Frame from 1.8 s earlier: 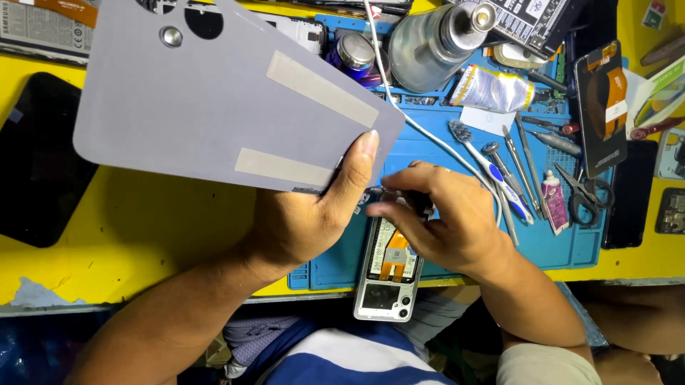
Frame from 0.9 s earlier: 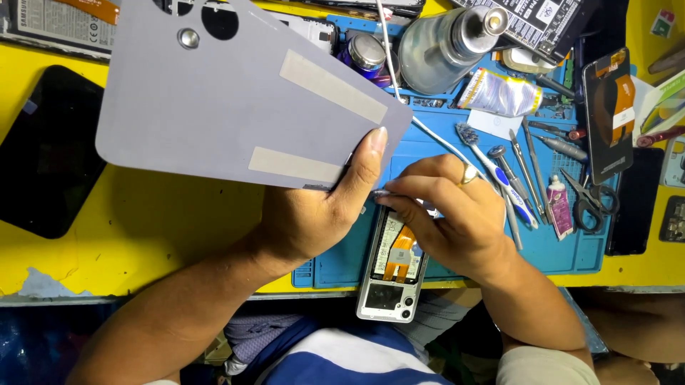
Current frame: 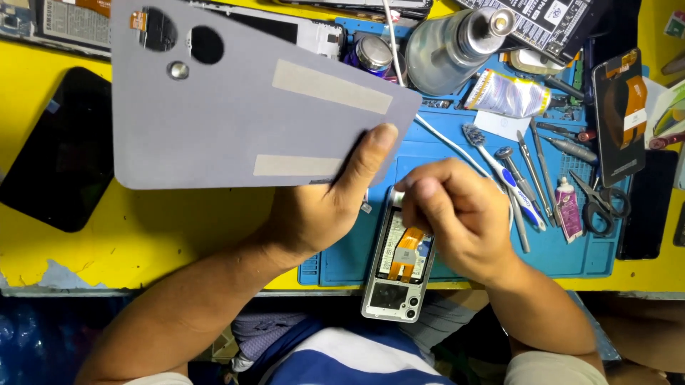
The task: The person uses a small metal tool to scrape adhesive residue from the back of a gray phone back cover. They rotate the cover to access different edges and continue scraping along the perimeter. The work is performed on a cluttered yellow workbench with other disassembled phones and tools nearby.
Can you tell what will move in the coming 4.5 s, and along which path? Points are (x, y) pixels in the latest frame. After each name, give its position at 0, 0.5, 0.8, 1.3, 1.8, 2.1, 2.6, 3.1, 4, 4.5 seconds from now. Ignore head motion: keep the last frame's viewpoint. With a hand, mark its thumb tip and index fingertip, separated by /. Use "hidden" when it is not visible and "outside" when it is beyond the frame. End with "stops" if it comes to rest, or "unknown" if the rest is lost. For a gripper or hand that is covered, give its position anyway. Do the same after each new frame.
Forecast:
gray phone back cover: (255, 105) (367, 227) (377, 209) (356, 185) (354, 191) (354, 191) (354, 194) stops
small metal scraping tool: (417, 195) (509, 172) (501, 165) (469, 157) (453, 163) (468, 158) (461, 155) (459, 162) (459, 162) (456, 167)
left hand: (383, 142)/(372, 171) (396, 170)/(436, 150) (391, 190)/(438, 197) (341, 145)/(420, 182) (340, 156)/(417, 179) (345, 158)/(416, 180) (344, 158)/(416, 186) stops
right hand: (416, 193)/(398, 190) (480, 178)/(473, 185) (468, 163)/(471, 146) (454, 151)/(469, 144) (468, 158)/(445, 148) (455, 156)/(465, 145) (460, 157)/(455, 144) (451, 161)/(450, 146) (465, 161)/(451, 149) (454, 163)/(445, 152)

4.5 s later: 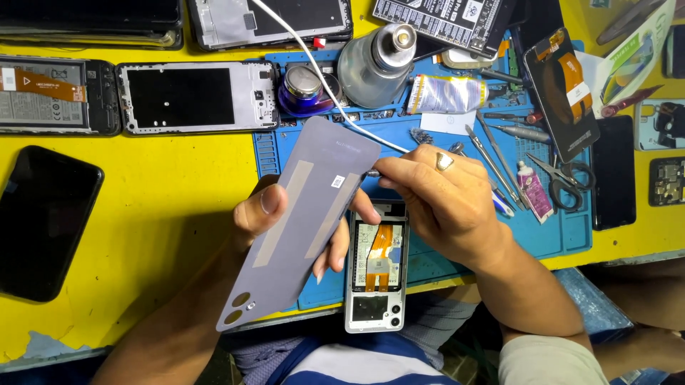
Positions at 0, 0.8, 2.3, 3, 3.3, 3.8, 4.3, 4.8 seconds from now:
gray phone back cover: (300, 222) (300, 225) (295, 220) (299, 223) (303, 209) (300, 210) (303, 211) (314, 181)
small metal scraping tool: (394, 176) (392, 176) (388, 171) (391, 182) (391, 165) (390, 168) (390, 173) (402, 154)
left hand: (280, 189)/(367, 200) (280, 194)/(366, 195) (280, 183)/(362, 192) (283, 183)/(366, 190) (283, 162)/(363, 183) (278, 155)/(361, 187) (282, 157)/(366, 180) (286, 160)/(367, 187)
right hand: (392, 173)/(381, 165) (388, 177)/(381, 166) (389, 172)/(378, 160) (381, 181)/(377, 173) (381, 166)/(387, 160) (375, 175)/(383, 168) (388, 169)/(379, 166) (387, 151)/(392, 146)

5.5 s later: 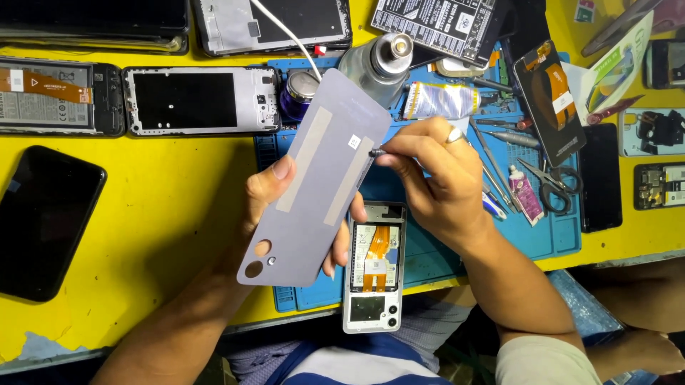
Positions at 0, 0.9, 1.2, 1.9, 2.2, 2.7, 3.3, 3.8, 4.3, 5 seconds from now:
gray phone back cover: (314, 179) (316, 179) (316, 174) (313, 174) (317, 173) (315, 169) (302, 168) (303, 170) (305, 167) (305, 165)
small metal scraping tool: (397, 157) (396, 162) (397, 164) (390, 164) (391, 164) (390, 161) (379, 158) (380, 162) stops
left hand: (284, 156)/(365, 191) (287, 159)/(365, 192) (283, 158)/(366, 178) (282, 154)/(362, 183) (295, 161)/(361, 174) (295, 161)/(359, 176) (270, 148)/(353, 161) stops
right hand: (384, 153)/(386, 152) (390, 157)/(384, 154) (382, 164)/(387, 159) (378, 167)/(376, 160) (416, 144)/(400, 151) (387, 160)/(400, 135) (382, 154)/(372, 152) (374, 156)/(372, 151) (365, 166)/(372, 161) (364, 164)/(368, 160)

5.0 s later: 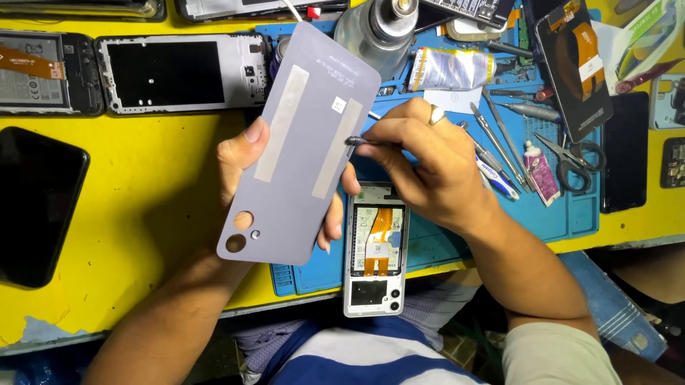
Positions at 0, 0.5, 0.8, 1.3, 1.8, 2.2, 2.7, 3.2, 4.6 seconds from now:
gray phone back cover: (300, 144) (303, 145) (300, 146) (301, 148) (294, 138) (296, 142) (278, 169) stops
small metal scraping tool: (376, 143) (377, 147) (371, 151) (369, 154) (380, 174) (446, 117) (392, 332) outside hidden
left hand: (259, 124)/(353, 143) (260, 125)/(353, 148) (259, 127)/(353, 146) (259, 130)/(353, 155) (250, 125)/(344, 144) (266, 134)/(299, 125) (364, 329)/(367, 298) outside (391, 306)/(403, 304)
right hand: (364, 143)/(368, 139) (360, 152)/(374, 146) (371, 148)/(366, 143) (368, 147)/(363, 144) (377, 168)/(366, 158) (440, 121)/(428, 101) (398, 336)/(379, 324) outside (445, 234)/(418, 229)

